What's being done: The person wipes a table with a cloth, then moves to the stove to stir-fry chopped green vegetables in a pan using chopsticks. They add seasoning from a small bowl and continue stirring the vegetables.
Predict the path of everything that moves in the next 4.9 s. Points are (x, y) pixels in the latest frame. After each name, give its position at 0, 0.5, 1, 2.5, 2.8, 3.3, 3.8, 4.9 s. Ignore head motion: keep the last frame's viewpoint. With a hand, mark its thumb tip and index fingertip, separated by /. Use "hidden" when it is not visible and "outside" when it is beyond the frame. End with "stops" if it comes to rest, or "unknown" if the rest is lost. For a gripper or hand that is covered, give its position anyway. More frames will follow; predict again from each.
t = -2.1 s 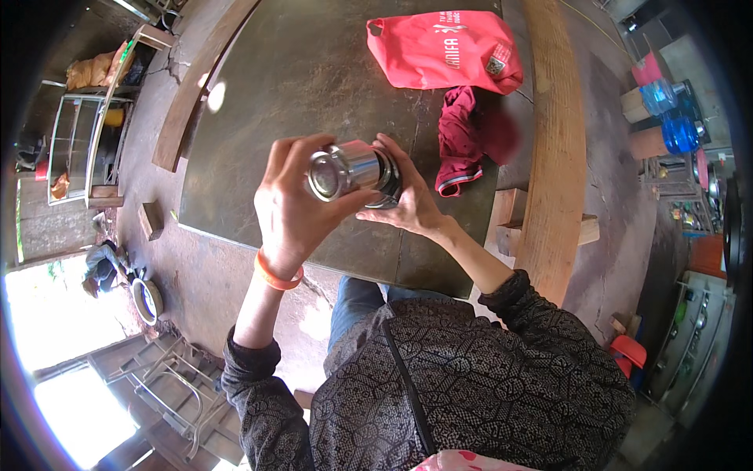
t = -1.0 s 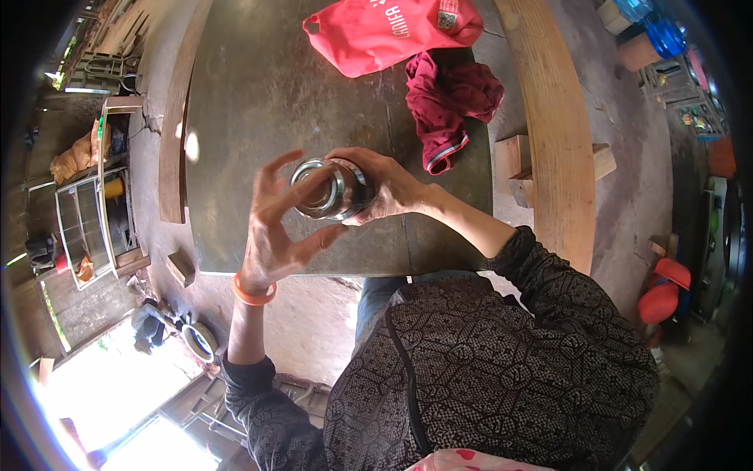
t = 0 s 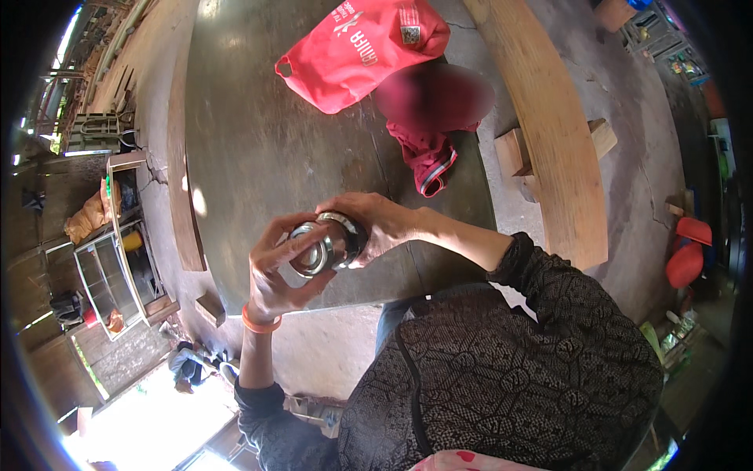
green steel thermos: (346, 238) (351, 231) (348, 211) (361, 282) (282, 370) (310, 394) hidden hidden
steel thermos cap: (315, 248) (322, 235) (325, 230) (393, 251) (311, 398) (318, 395) hidden hidden
red tote bag: (359, 49) (359, 49) (359, 49) (293, 235) (315, 264) (342, 350) (338, 405) (332, 469)
left hand: (326, 273)/(328, 229) (328, 278)/(343, 229) (311, 158)/(309, 120) (272, 295)/(258, 297) (271, 330)/(262, 318) (281, 419)/(290, 403) outside outside
right hand: (353, 261)/(320, 214) (365, 253)/(325, 205) (357, 235)/(328, 186) (389, 289)/(362, 313) (323, 394)/(250, 340) (334, 410)/(296, 388) (364, 458)/(343, 451) outside

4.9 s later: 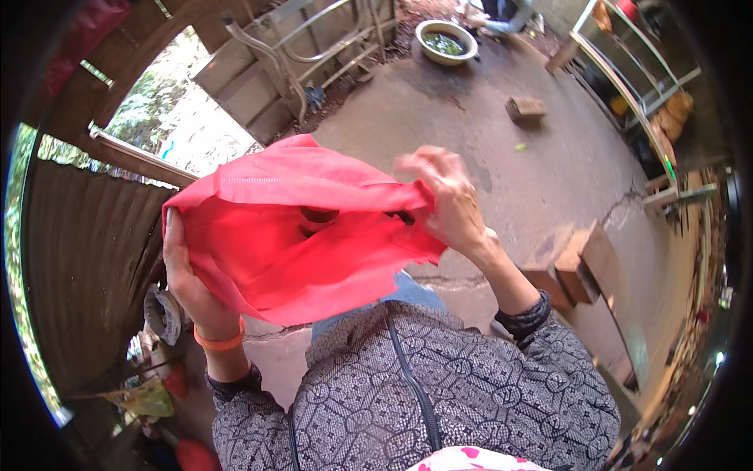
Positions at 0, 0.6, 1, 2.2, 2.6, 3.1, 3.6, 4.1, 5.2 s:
red tote bag: (300, 233) (162, 80) (169, 14) outside outside (181, 3) (190, 29) (187, 17) (184, 12)
left hand: (173, 237)/(173, 201) (153, 79)/(177, 71) (151, 32)/(163, 26) (165, 9)/(171, 11) (171, 11)/(177, 15) (175, 19)/(183, 22) (195, 82)/(204, 83) (198, 45)/(201, 43) (189, 44)/(191, 40)
right hand: (414, 191)/(412, 164) (203, 89)/(205, 94) (180, 30)/(186, 28) (180, 6)/(182, 7) outside (188, 3)/(190, 4) (187, 11)/(189, 13) (188, 8)/(189, 11) (189, 2)/(186, 3)

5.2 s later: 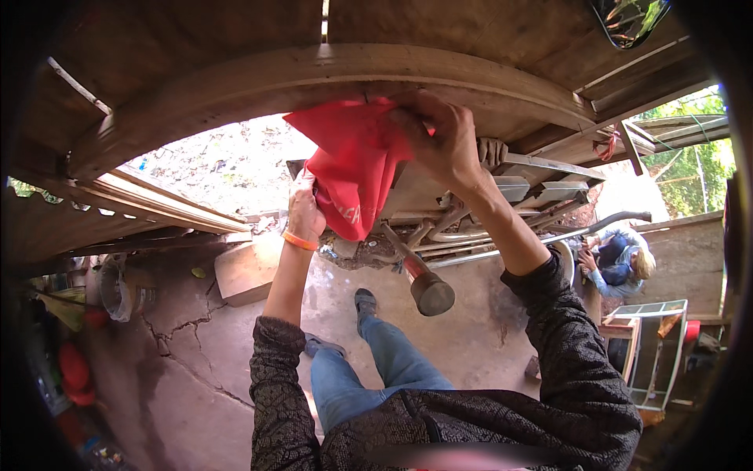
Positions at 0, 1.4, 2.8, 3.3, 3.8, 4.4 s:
red tote bag: (351, 159) (343, 168) (372, 185) (356, 166) (351, 166) (358, 167)
left hand: (307, 171)/(316, 158) (300, 181)/(312, 173) (323, 186)/(328, 176) (341, 183)/(342, 170) (320, 179)/(328, 175) (345, 166)/(349, 158)
right hand: (395, 112)/(385, 100) (367, 107)/(356, 97) (414, 209)/(400, 193) (402, 134)/(394, 129) (380, 96)/(385, 86) (393, 124)/(401, 107)

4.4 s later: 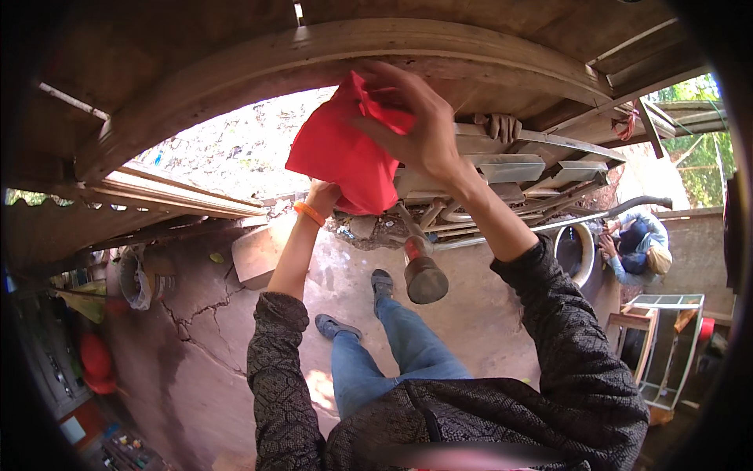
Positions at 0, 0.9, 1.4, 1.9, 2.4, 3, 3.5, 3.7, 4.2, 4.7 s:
red tote bag: (347, 147) (337, 148) outside stops
left hand: (340, 146)/(346, 138) (323, 190)/(326, 180) (300, 306)/(303, 297) outside unknown
right hand: (368, 101)/(377, 82) (390, 182)/(392, 167) (451, 230)/(450, 218) (383, 406)/(385, 394) (264, 434)/(265, 428) (212, 462)/(210, 458) outside outside outside outside

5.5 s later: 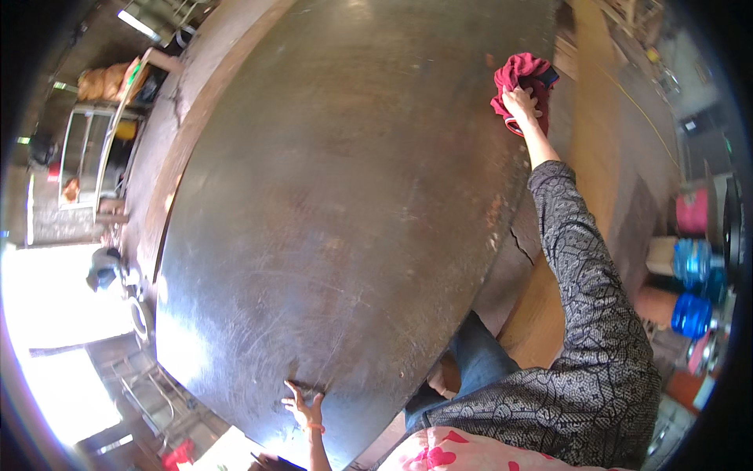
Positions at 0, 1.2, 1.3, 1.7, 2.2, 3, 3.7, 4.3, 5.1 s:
maroon cloth: (525, 92) (174, 253) (194, 355) (265, 390) (452, 30) (482, 73) outside outside outside
left hand: (323, 399)/(286, 382) (303, 398)/(275, 389) (303, 397)/(277, 389) (303, 398)/(279, 397) (439, 73)/(415, 54) (517, 49)/(492, 31) outside outside outside
right hand: (498, 86)/(511, 87) (178, 294)/(171, 282) (206, 364)/(198, 362) (260, 375)/(248, 380) (491, 18)/(482, 5) (543, 27)/(530, 13) outside outside outside

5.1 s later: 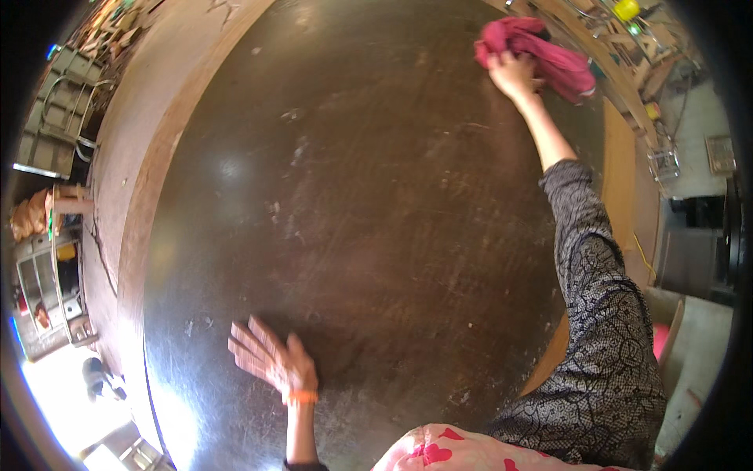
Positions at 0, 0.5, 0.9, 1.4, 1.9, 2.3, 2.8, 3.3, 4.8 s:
maroon cloth: (535, 57) (406, 41) (604, 179) (439, 465) outside outside outside outside outside
left hand: (293, 339)/(255, 326) (355, 279)/(324, 249) (347, 309)/(320, 281) outside outside outside outside outside outside
right hand: (484, 54)/(495, 48) (443, 79)/(445, 52) (584, 196)/(592, 189) (468, 469)/outside outside outside outside outside outside

